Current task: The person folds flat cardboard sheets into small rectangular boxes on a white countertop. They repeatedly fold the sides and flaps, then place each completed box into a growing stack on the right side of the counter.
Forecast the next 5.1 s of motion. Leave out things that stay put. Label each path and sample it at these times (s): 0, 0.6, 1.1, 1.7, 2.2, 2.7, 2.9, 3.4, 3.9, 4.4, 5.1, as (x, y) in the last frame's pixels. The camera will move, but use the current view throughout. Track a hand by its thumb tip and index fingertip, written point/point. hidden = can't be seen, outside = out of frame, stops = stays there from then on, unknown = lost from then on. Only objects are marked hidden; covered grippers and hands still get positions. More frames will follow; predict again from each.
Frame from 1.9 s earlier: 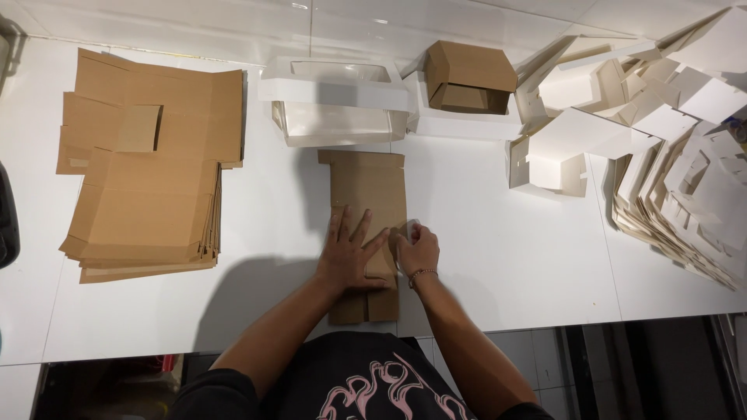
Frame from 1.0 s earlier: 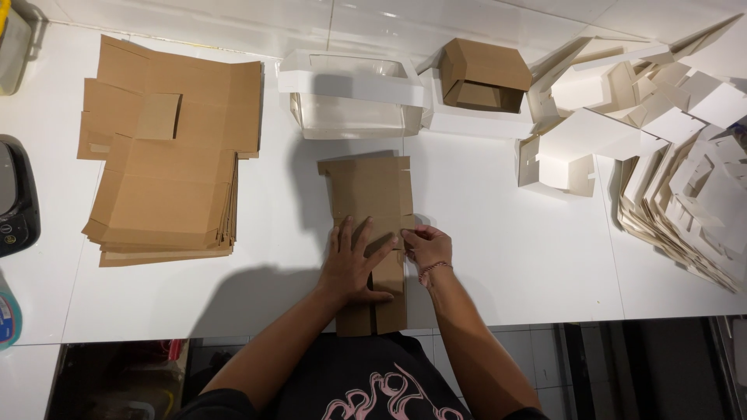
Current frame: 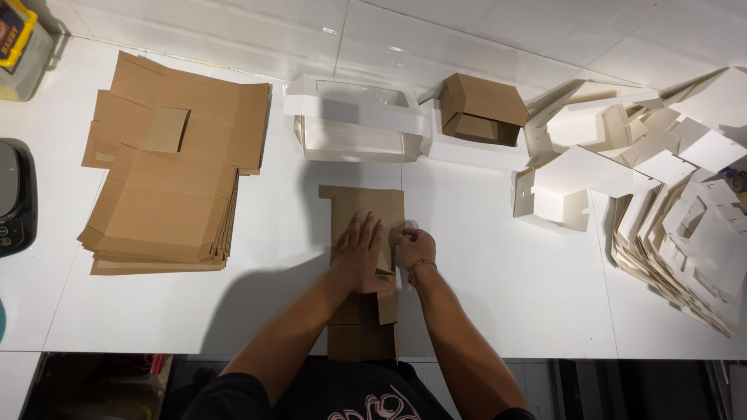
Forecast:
brown cardboard box blank: (365, 271) (362, 276) (362, 285) (365, 281) (363, 275) (356, 277) (356, 274) (353, 271) (358, 249) (365, 249) (364, 245)
left hand: (396, 285)/(382, 222) (393, 218)/(382, 187) (386, 224)/(386, 200) (387, 211)/(383, 189) (388, 207)/(379, 190) (386, 208)/(372, 200) (383, 207)/(374, 197) (355, 184)/(350, 168) (340, 323)/(319, 291) (338, 337)/(336, 321) (325, 293)/(312, 286)
right hand: (400, 237)/(407, 233) (387, 239)/(403, 229) (395, 241)/(396, 236) (366, 245)/(380, 234) (394, 225)/(394, 220) (392, 207)/(401, 200) (388, 203)/(394, 201) (385, 202)/(391, 196) (402, 328)/(408, 330) (392, 334)/(392, 330) (406, 293)/(411, 310)

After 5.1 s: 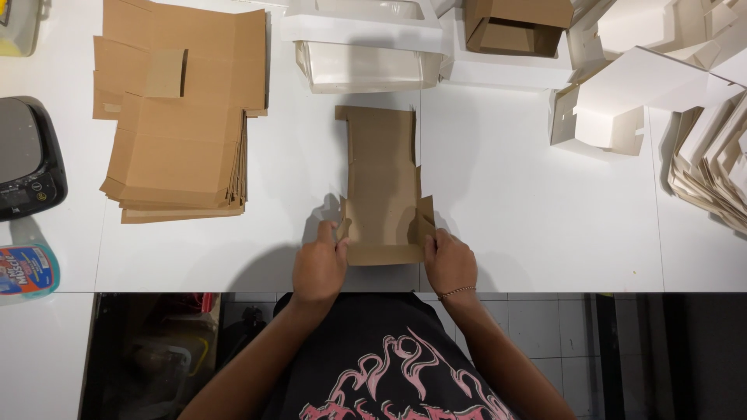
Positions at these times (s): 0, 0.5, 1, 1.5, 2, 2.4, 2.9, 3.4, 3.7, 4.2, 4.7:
brown cardboard box blank: (383, 190) (385, 191) (387, 210) (386, 221) (385, 219) (384, 218) (383, 221) (389, 217) (387, 220) (390, 240) (393, 239)
left hand: (345, 241)/(332, 234) (352, 225)/(346, 230) (349, 236)/(346, 245) (346, 244)/(342, 213) (346, 247)/(351, 218) (353, 241)/(350, 219) (361, 215)/(346, 197) (350, 215)/(362, 214) (354, 215)/(365, 207) (364, 229)/(372, 213) (370, 238)/(365, 223)
right hand: (430, 238)/(435, 255) (426, 231)/(427, 236) (431, 252)/(420, 228) (432, 274)/(431, 224) (427, 277)/(424, 230) (419, 267)/(416, 235) (429, 270)/(421, 216) (420, 228)/(414, 218) (423, 231)/(422, 231) (430, 250)/(423, 240) (423, 250)/(429, 224)

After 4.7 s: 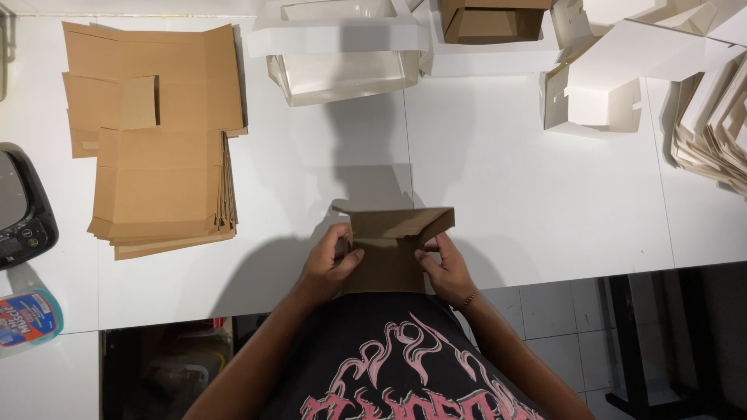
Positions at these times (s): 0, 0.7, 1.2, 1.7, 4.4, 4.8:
brown cardboard box blank: (389, 247) (387, 271) (388, 269) (391, 224) outside outside
brown cardboard box blank: (156, 135) (156, 135) (156, 135) (156, 135) (156, 135) (178, 140)
left hand: (363, 251)/(358, 235) (355, 278)/(364, 240) (348, 273)/(349, 237) (377, 261)/(351, 199) (209, 213)/(213, 218) (124, 201)/(106, 190)
right hand: (421, 254)/(424, 227) (432, 273)/(418, 245) (419, 276)/(425, 231) (401, 257)/(436, 199) (636, 321)/(624, 300) (336, 312)/(330, 262)

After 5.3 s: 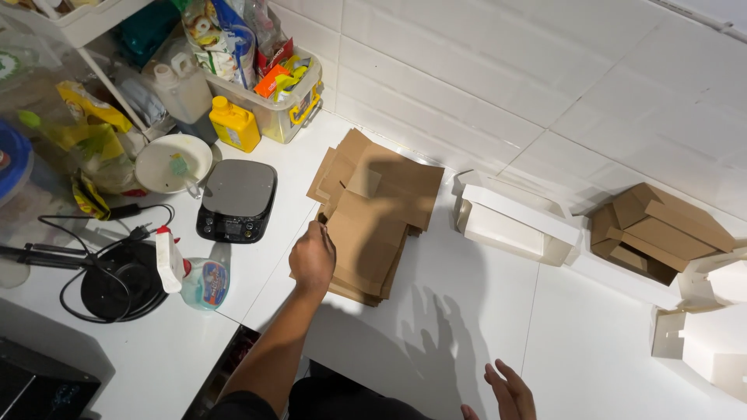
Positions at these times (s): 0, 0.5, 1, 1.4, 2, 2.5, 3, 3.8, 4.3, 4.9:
brown cardboard box blank: (371, 217) (416, 252) (540, 340) (522, 376) (513, 374) (532, 373) (517, 372) (517, 374) (510, 380) (491, 370)
left hand: (322, 231)/(318, 232) (384, 263)/(390, 262) (419, 317)/(431, 307) (453, 366)/(457, 356) outside/(595, 400) outside/(608, 374) (573, 418)/(587, 370) outside/(540, 366) outside/(553, 391) (533, 388)/(540, 358)
right hand: (464, 405)/(489, 369) (426, 374)/(480, 356) outside outside outside outside/(624, 402) (570, 412)/(590, 380) outside outside/(586, 396) (520, 394)/(544, 368)

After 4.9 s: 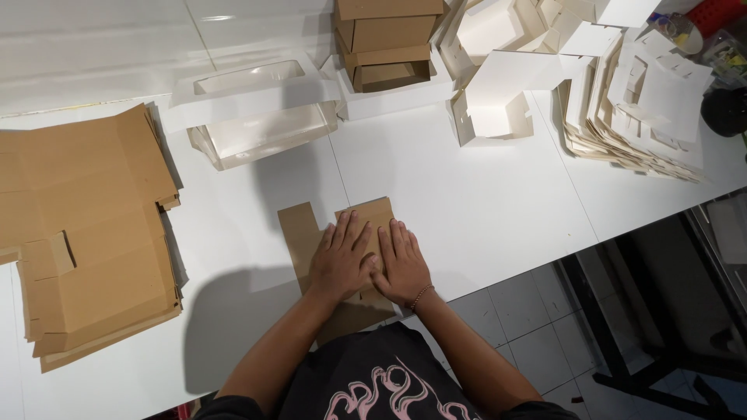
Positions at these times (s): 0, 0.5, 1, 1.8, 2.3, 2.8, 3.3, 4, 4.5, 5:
brown cardboard box blank: (344, 264) (344, 262) (378, 255) (328, 271) (330, 275) (331, 276) (355, 267) (265, 317) stops
left hand: (375, 257)/(370, 226) (379, 256)/(366, 221) (355, 255)/(353, 227) (366, 276)/(353, 237) (310, 291)/(296, 254) (338, 301)/(318, 258) (339, 314)/(325, 261) (333, 306)/(308, 258) (292, 304)/(274, 267) (315, 291)/(294, 255)
right hand: (371, 268)/(380, 230) (379, 301)/(399, 251) (433, 247)/(434, 241) (366, 308)/(355, 259) (322, 255)/(336, 212) (362, 326)/(373, 267) (403, 243)/(389, 244) (315, 299)/(318, 270) (299, 297)/(306, 250) (356, 351)/(347, 301)

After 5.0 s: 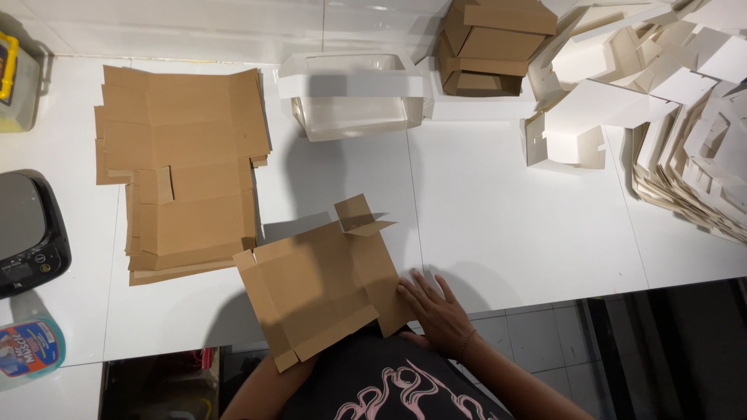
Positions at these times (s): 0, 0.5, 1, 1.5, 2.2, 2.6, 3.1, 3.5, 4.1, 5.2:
brown cardboard box blank: (324, 286) (411, 258) (490, 268) (464, 236) (443, 234) (434, 231) (427, 226) (431, 233) (429, 223) (409, 219)
left hand: (369, 271)/(353, 234) (399, 265)/(372, 209) (386, 261)/(420, 301) (412, 256)/(411, 233) (411, 242)/(407, 233) (411, 262)/(413, 250) (416, 259)/(419, 231) (434, 286)/(443, 256) (414, 262)/(426, 229) (386, 289)/(344, 284)
right hand: (397, 335)/(399, 287) (444, 287)/(445, 290) (513, 277)/(514, 265) (498, 275)/(490, 265) (461, 264)/(474, 257) (410, 281)/(438, 248) (412, 316)/(436, 273) (451, 302)/(481, 302) (422, 312)/(447, 286) (408, 302)/(410, 269)

